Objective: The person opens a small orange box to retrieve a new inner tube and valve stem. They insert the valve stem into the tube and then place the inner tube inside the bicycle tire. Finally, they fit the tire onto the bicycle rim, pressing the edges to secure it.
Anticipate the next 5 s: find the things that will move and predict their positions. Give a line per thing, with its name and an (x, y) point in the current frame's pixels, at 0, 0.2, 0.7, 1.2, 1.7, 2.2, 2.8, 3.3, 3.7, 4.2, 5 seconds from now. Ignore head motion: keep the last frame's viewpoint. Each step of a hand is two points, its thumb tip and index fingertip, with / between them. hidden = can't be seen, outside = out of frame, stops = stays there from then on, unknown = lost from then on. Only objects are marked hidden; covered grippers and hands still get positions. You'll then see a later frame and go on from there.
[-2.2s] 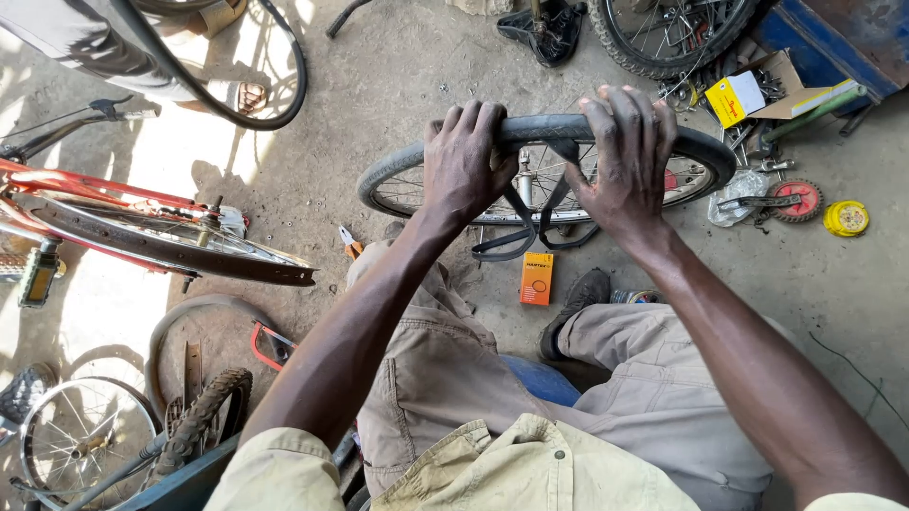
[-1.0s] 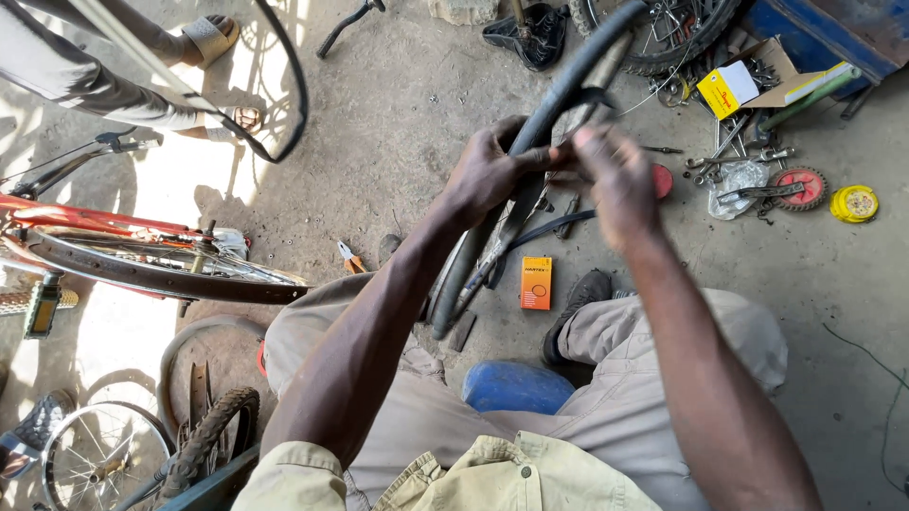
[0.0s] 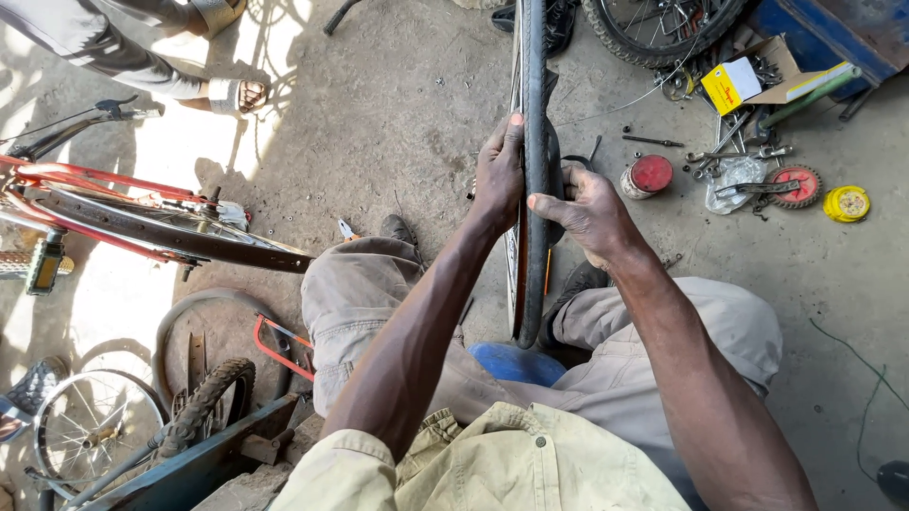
bicycle wheel with gray tire: (530, 163) (531, 165) (510, 167) (514, 166) (521, 168) (519, 167) (531, 170) (525, 165) (514, 168) (494, 167) (502, 169)
black rubber inner tube: (554, 153) (561, 175) (553, 173) (551, 173) (555, 170) (557, 163) (557, 156) (554, 159) (547, 188) (537, 188) (548, 172)
left hand: (513, 116)/(539, 122) (511, 130)/(533, 138) (484, 141)/(509, 149) (499, 138)/(516, 141) (498, 136)/(514, 134) (519, 123)/(536, 126) (533, 112)/(542, 136) (521, 160)/(516, 142) (537, 160)/(526, 123) (501, 112)/(500, 116) (510, 88)/(504, 96)
right hand: (535, 199)/(537, 181) (541, 210)/(536, 189) (531, 189)/(524, 176) (529, 208)/(529, 190) (536, 190)/(528, 184) (541, 188)/(533, 163) (543, 170)/(535, 165) (545, 169)/(535, 171) (544, 219)/(541, 210) (514, 242)/(514, 231) (532, 211)/(536, 196)

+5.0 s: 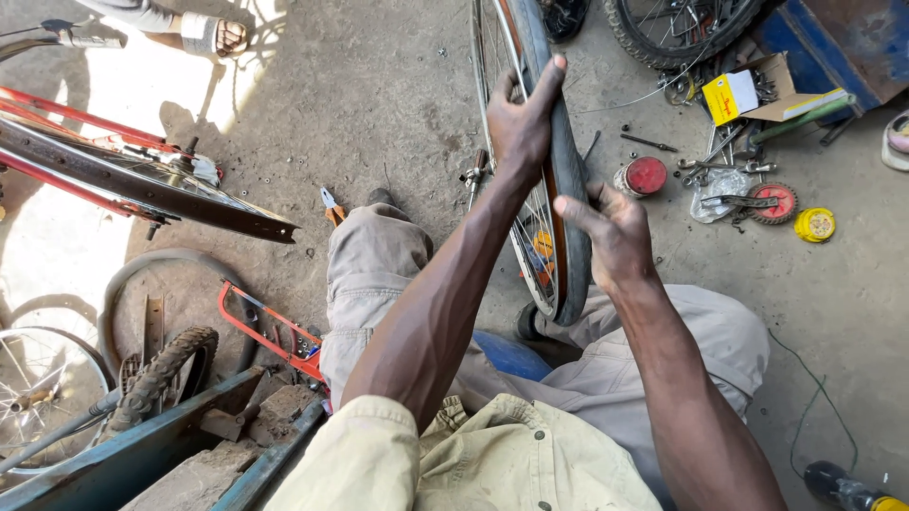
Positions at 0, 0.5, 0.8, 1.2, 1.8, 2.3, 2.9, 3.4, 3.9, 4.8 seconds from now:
bicycle wheel with gray tire: (534, 153) (530, 137) (517, 144) (528, 142) (513, 123) (506, 124) (509, 119) (498, 108) (506, 117) (504, 121)
black rubber inner tube: (585, 163) hidden hidden hidden (573, 164) (566, 163) (571, 172) (568, 160) hidden hidden
left hand: (559, 66)/(543, 73) (555, 91)/(518, 89) (541, 76)/(518, 89) (566, 46)/(539, 56) (560, 94)/(495, 67) (543, 102)/(492, 68) (545, 76)/(498, 49) (546, 126)/(477, 85) (520, 78)/(490, 44) (550, 94)/(510, 82)
right hand: (564, 202)/(567, 187) (566, 124)/(567, 114) (555, 193)/(560, 156) (562, 163)/(578, 133) (541, 203)/(553, 185) (528, 232)/(537, 201) (539, 226)/(552, 201) (532, 212)/(543, 201) (519, 197)/(547, 171) (540, 195)/(555, 192)

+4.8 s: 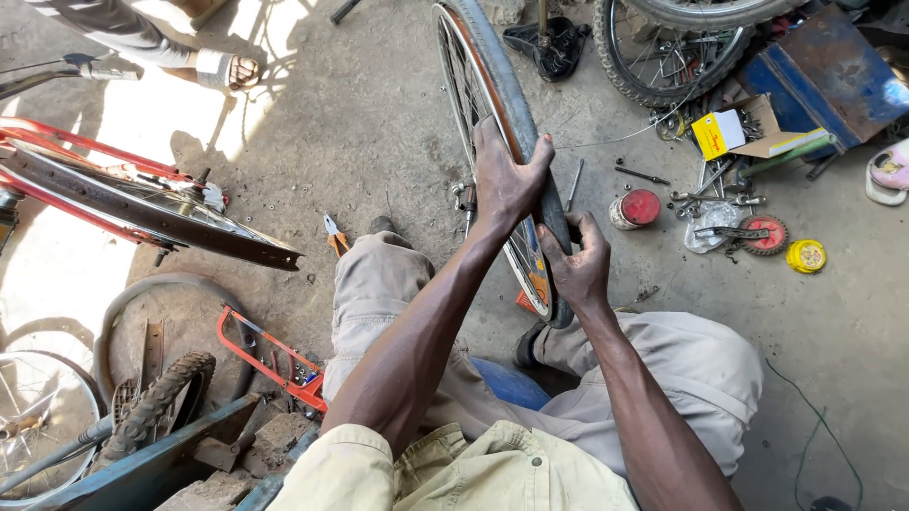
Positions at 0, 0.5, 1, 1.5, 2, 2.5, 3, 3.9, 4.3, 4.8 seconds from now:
bicycle wheel with gray tire: (504, 162) (499, 163) (501, 155) (502, 160) (500, 149) (489, 139) (506, 170) (504, 185) (513, 197) (527, 224)
left hand: (548, 139)/(510, 126) (498, 137)/(501, 135) (496, 99)/(487, 88) (504, 157)/(494, 133) (511, 148)/(498, 121) (532, 175)/(501, 144) (512, 154)/(514, 151) (510, 181)/(505, 188) (515, 192)/(531, 214) (517, 202)/(525, 211)
right hand: (538, 231)/(553, 228) (551, 247)/(548, 224) (541, 222)/(558, 204) (537, 248)/(535, 231) (537, 239)/(533, 223) (539, 222)/(539, 208) (525, 207)/(534, 195) (524, 249)/(531, 220) (529, 257)/(535, 236) (524, 285)/(531, 246)

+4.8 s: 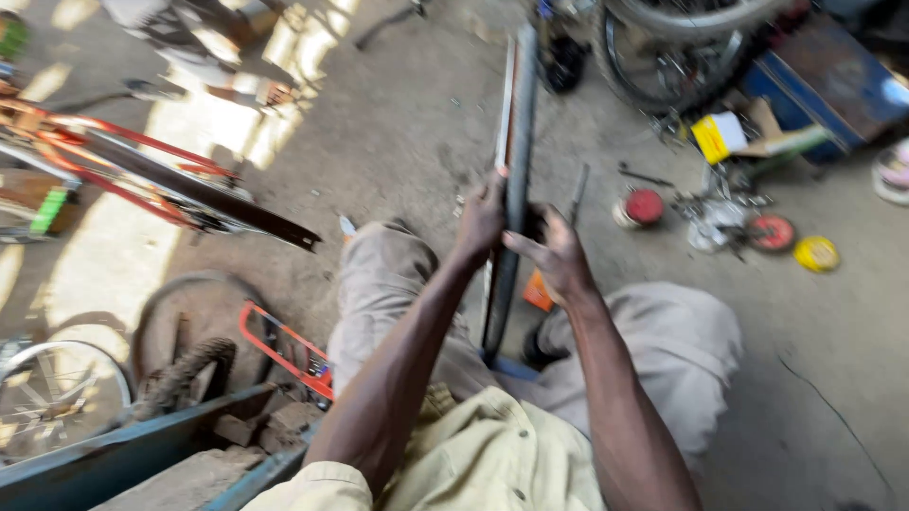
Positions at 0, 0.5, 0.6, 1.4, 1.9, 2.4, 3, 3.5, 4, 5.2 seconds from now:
bicycle wheel with gray tire: (511, 192) (512, 185) (506, 179) (509, 170) (513, 157) (503, 139) (493, 125) (522, 135) (533, 175) (519, 154)
left hand: (502, 174)/(513, 187) (514, 151)/(520, 159) (506, 130)/(515, 148) (525, 181)/(507, 172) (533, 146)/(520, 142) (512, 117)/(521, 137) (495, 112)/(483, 111) (538, 57)/(528, 88) (533, 94)/(523, 119) (548, 112)/(528, 111)
right hand: (507, 241)/(515, 209) (511, 245)/(518, 220) (501, 249)/(511, 221) (505, 226)/(513, 204) (511, 198)/(523, 184) (491, 222)/(504, 210) (473, 231)/(491, 210) (528, 208)/(532, 186) (523, 217)/(543, 191) (525, 224)/(544, 203)

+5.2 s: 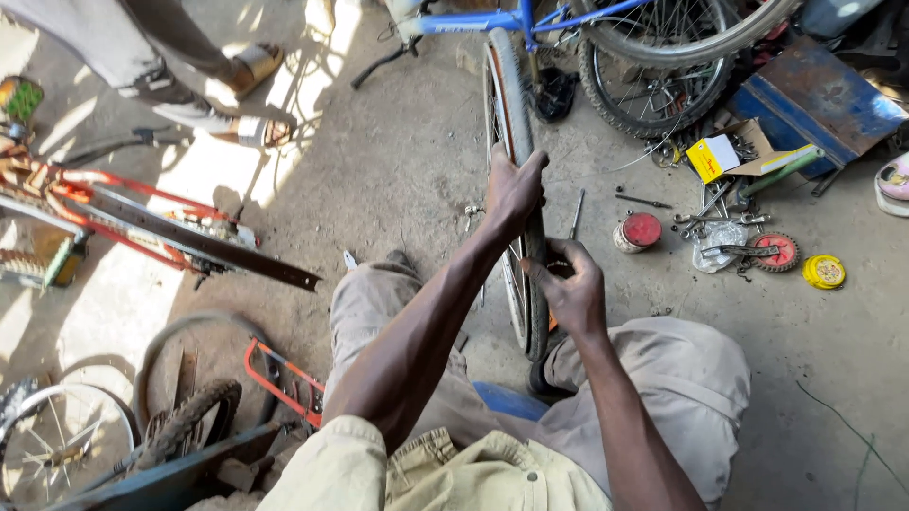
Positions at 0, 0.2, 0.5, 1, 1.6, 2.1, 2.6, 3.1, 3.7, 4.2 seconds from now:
bicycle wheel with gray tire: (516, 199) (515, 208) (512, 201) (512, 207) (505, 206) (508, 203) (509, 191) (501, 187) (492, 171) (492, 168)
left hand: (542, 159)/(523, 157) (530, 155)/(529, 159) (512, 158)/(530, 162) (506, 161)/(523, 168) (490, 155)/(509, 159) (494, 141)/(512, 155) (499, 181)/(492, 170) (498, 198)/(505, 217) (486, 160)/(497, 186) (487, 163)/(502, 188)
right hand: (524, 268)/(542, 245) (530, 261)/(539, 237) (523, 262)/(532, 235) (503, 275)/(511, 246) (486, 257)/(509, 235) (502, 283)/(511, 254) (508, 265)/(519, 245) (511, 283)/(512, 265) (501, 275)/(515, 252) (500, 275)/(506, 257)

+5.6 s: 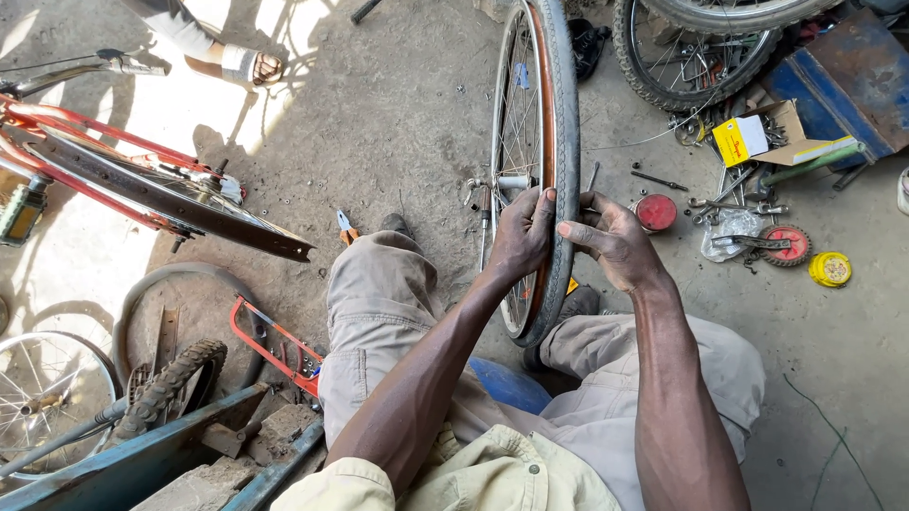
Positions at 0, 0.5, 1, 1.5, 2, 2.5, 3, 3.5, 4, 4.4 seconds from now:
bicycle wheel with gray tire: (535, 170) (541, 164) (540, 160) (536, 150) (558, 171) (584, 202) (573, 195) (563, 177) (552, 171) (546, 169)
left hand: (550, 193)/(554, 208) (555, 182)/(561, 187) (556, 173)/(563, 183) (532, 139)/(534, 143) (547, 142)/(556, 154) (582, 132)/(576, 125) (570, 232)/(553, 206) (578, 171)/(564, 174) (536, 156)/(565, 172) (521, 154)/(546, 171)
right hand: (567, 224)/(560, 201) (570, 218)/(568, 187) (557, 221)/(569, 181) (526, 286)/(530, 256) (556, 251)/(564, 229) (582, 264)/(583, 231) (572, 238)/(572, 212) (545, 262)/(561, 237) (531, 245)/(546, 226) (519, 243)/(531, 224)

